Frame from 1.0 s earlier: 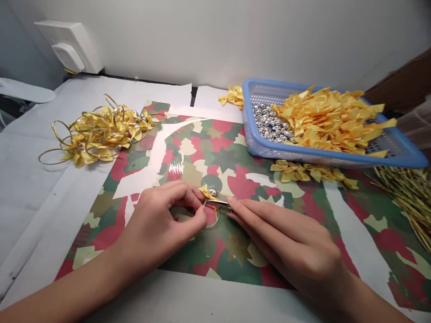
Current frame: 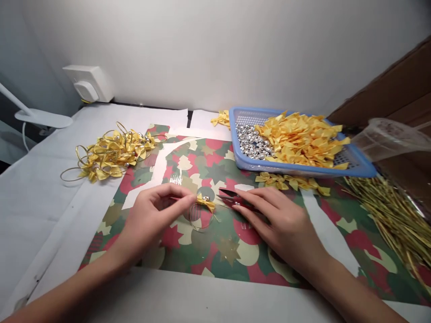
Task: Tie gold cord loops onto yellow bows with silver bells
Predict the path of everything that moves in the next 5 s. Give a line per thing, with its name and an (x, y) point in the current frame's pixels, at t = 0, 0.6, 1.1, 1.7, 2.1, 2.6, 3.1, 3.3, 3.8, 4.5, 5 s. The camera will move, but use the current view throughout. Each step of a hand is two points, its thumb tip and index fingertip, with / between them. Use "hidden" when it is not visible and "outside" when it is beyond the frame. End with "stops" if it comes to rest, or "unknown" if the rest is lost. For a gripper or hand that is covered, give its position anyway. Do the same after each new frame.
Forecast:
yellow bow with silver bell and gold loop: (205, 203) (198, 208) (186, 197) (146, 182) (154, 186) (169, 217) (178, 208) (174, 209) (178, 210) (171, 185) (52, 129)
red and black thread snips: (232, 199) (225, 193) stops
left hand: (197, 197)/(194, 207) (157, 163)/(157, 165) (152, 167)/(147, 168) (145, 179)/(151, 172) (157, 187)/(163, 183) (161, 190)/(174, 170) (164, 222)/(176, 180) (168, 233)/(174, 180) (167, 215)/(174, 185) (169, 188)/(165, 174) (53, 131)/(30, 128)
right hand: (243, 203)/(234, 193) (233, 199)/(224, 194) (191, 197)/(193, 203) (156, 183)/(154, 184) (159, 182)/(166, 179) (169, 173)/(175, 171) (203, 130)/(179, 148) (198, 136)/(175, 152) (196, 138)/(175, 152) (179, 166)/(181, 160) (195, 159)/(199, 150)

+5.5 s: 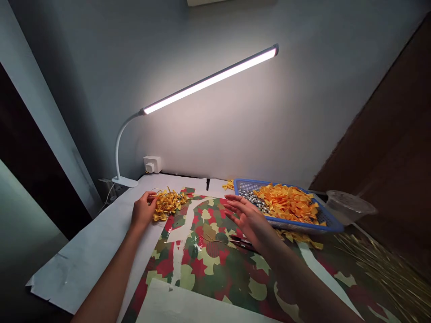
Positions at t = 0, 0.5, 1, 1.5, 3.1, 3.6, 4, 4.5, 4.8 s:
yellow ribbon bow: hidden hidden hidden hidden hidden (230, 258) (239, 272) (242, 268) (242, 269)
left hand: (155, 198)/(155, 195) (141, 188)/(141, 184) (205, 232)/(207, 234) (203, 221)/(205, 225) (198, 217)/(201, 220) (228, 245)/(227, 247) (239, 270)/(234, 266) (243, 280)/(242, 258) (244, 275)/(243, 257)
right hand: (226, 201)/(229, 197) (245, 187)/(244, 184) (260, 208)/(264, 210) (259, 205)/(258, 205) (205, 173)/(204, 170) (230, 256)/(232, 255) (242, 270)/(245, 275) (248, 267)/(253, 271) (248, 268)/(254, 276)

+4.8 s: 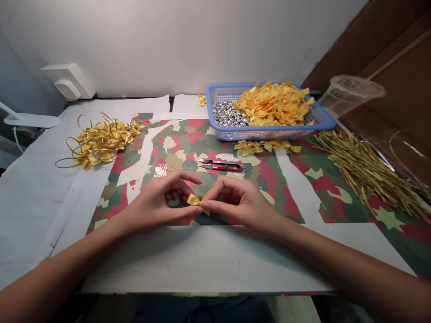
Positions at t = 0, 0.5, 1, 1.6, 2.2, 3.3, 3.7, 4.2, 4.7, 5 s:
yellow ribbon bow: (197, 204) (196, 204) (197, 215) stops
thin gold cord: (182, 170) (182, 170) (182, 170) (188, 188) (193, 197) (182, 175) (188, 178) (192, 191) stops
left hand: (200, 208)/(200, 189) (199, 210)/(196, 190) (157, 159)/(154, 161) (179, 186)/(177, 193) (183, 187)/(180, 185) (163, 163)/(137, 166) (172, 171)/(144, 169) (187, 182)/(158, 179) (191, 185)/(155, 181) (190, 184)/(153, 182)
right hand: (201, 205)/(211, 206) (202, 202)/(206, 204) (202, 205)/(200, 211) (203, 200)/(198, 191) (208, 198)/(200, 205) (217, 188)/(212, 197) (213, 187)/(207, 184) (202, 197)/(194, 200) (198, 201)/(196, 206) (199, 199)/(196, 207)

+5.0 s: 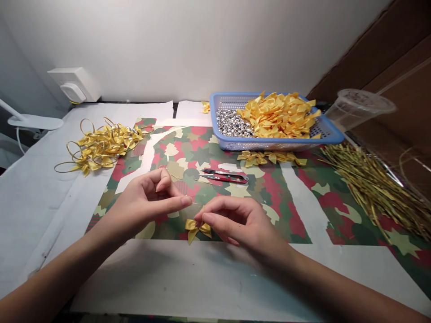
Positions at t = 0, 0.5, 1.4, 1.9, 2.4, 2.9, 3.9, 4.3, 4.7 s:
thin gold cord: (195, 203) (196, 201) (196, 194) (192, 191) (191, 189) (190, 187) (193, 185) (189, 190) (183, 187)
left hand: (192, 198)/(154, 193) (192, 199)/(153, 194) (186, 190)/(147, 190) (179, 179)/(144, 184) (175, 173)/(140, 181) (172, 170)/(139, 179) (172, 173)/(134, 179) (169, 169)/(131, 176) (159, 163)/(125, 172)
right hand: (202, 216)/(197, 223) (205, 213)/(195, 224) (201, 216)/(191, 227) (207, 207)/(197, 222) (206, 208)/(197, 223) (206, 209)/(197, 223) (217, 201)/(216, 217) (212, 208)/(210, 224) (209, 206)/(208, 219)

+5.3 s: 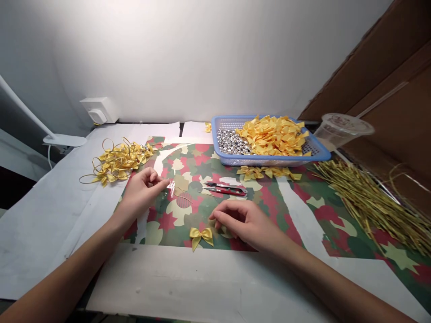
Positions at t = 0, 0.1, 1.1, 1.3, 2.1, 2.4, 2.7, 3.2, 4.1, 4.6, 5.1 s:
yellow ribbon bow: (201, 236) (201, 236) (201, 236) (201, 236) (199, 237) (198, 229) (202, 217) (207, 225) (209, 237) (210, 240) (208, 234)
thin gold cord: (189, 201) (188, 201) (192, 197) (197, 202) (210, 195) (210, 207) (211, 206) (213, 219) (213, 228) (212, 232) (210, 223)
left hand: (171, 182)/(147, 183) (171, 182)/(147, 183) (177, 185)/(154, 188) (190, 198)/(167, 202) (198, 235)/(196, 227) (196, 230)/(195, 230) (195, 215)/(192, 221) (192, 219)/(193, 231) (198, 231)/(199, 244) (200, 239)/(197, 253) (208, 231)/(209, 228)
right hand: (212, 214)/(212, 225) (212, 213)/(212, 226) (213, 209)/(211, 213) (203, 218)/(198, 202) (221, 199)/(223, 206) (218, 207)/(220, 215) (220, 205)/(222, 213) (220, 218)/(220, 226) (222, 227)/(223, 235) (222, 231)/(215, 241) (215, 229)/(213, 238)

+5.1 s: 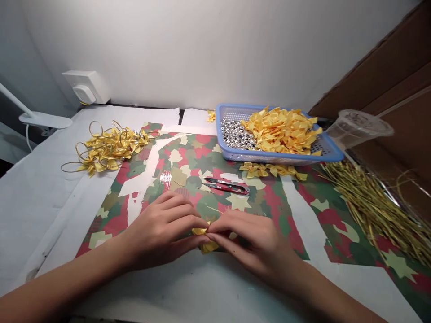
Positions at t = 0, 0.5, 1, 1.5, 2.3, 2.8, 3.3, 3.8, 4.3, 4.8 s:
yellow ribbon bow: (205, 238) (197, 243) stops
thin gold cord: (208, 225) (207, 215) (206, 200) hidden hidden hidden hidden hidden hidden hidden
left hand: (207, 235)/(207, 231) (187, 217)/(182, 228) (190, 209)/(192, 211) (213, 202)/(210, 206) (196, 214)/(192, 220) (218, 200)/(203, 211) (224, 199)/(205, 207) (208, 205)/(222, 195) (214, 226)/(235, 190) (225, 203)/(226, 199)
right hand: (214, 233)/(211, 243) (223, 213)/(222, 222) (220, 207)/(218, 211) (217, 194)/(213, 201) (211, 200)/(212, 207) (221, 199)/(217, 208) (225, 198)/(214, 201) (226, 201)/(212, 197) (231, 194)/(218, 196) (225, 195)/(219, 201)

